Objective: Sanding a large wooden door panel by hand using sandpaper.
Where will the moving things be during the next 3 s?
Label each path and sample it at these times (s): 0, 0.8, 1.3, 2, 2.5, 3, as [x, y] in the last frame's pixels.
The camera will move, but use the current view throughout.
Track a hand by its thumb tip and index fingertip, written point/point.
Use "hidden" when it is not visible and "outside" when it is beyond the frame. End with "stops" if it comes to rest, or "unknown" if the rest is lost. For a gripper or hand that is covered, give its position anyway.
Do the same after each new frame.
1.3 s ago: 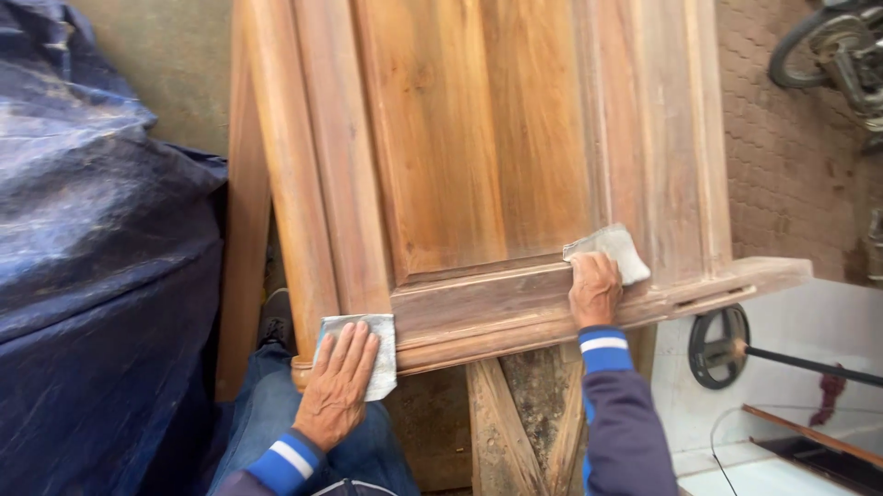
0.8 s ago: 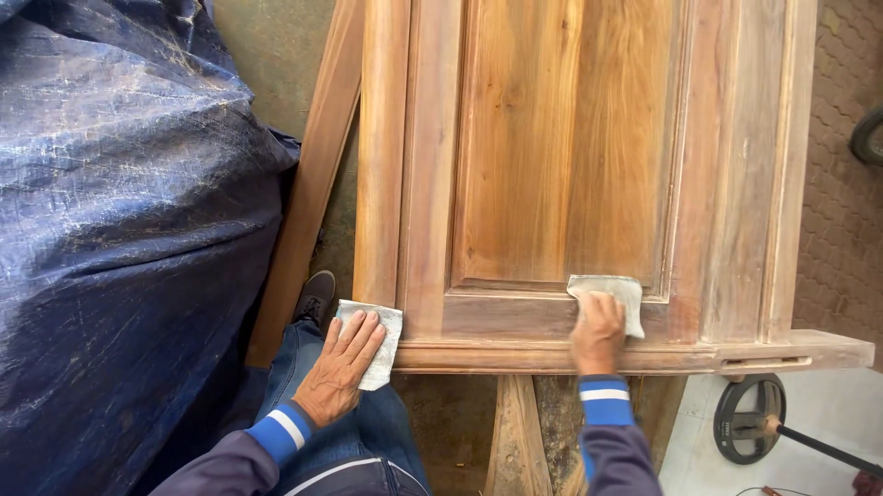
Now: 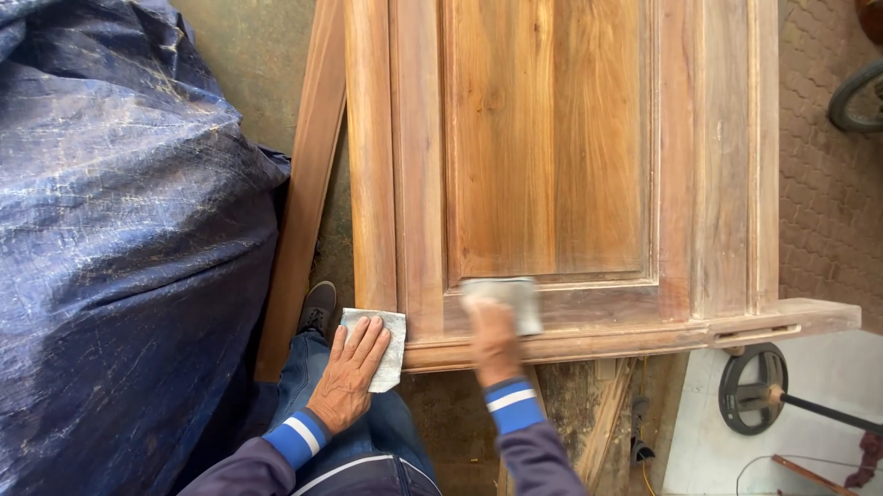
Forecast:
folded gray-white sandpaper piece: [504, 303] [583, 300] [572, 304] [567, 308] [635, 304] [700, 310]
square pale blue-gray sandpaper piece: [371, 349] [375, 343] [378, 341] [381, 342] [453, 318] [553, 312]
left hand: [368, 375]/[386, 330] [369, 371]/[392, 324] [371, 368]/[396, 322] [372, 373]/[397, 324] [445, 352]/[468, 308] [538, 325]/[569, 306]
right hand: [484, 312]/[478, 302] [556, 298]/[551, 294] [553, 319]/[551, 324] [553, 323]/[546, 319] [615, 305]/[602, 301] [682, 307]/[680, 297]

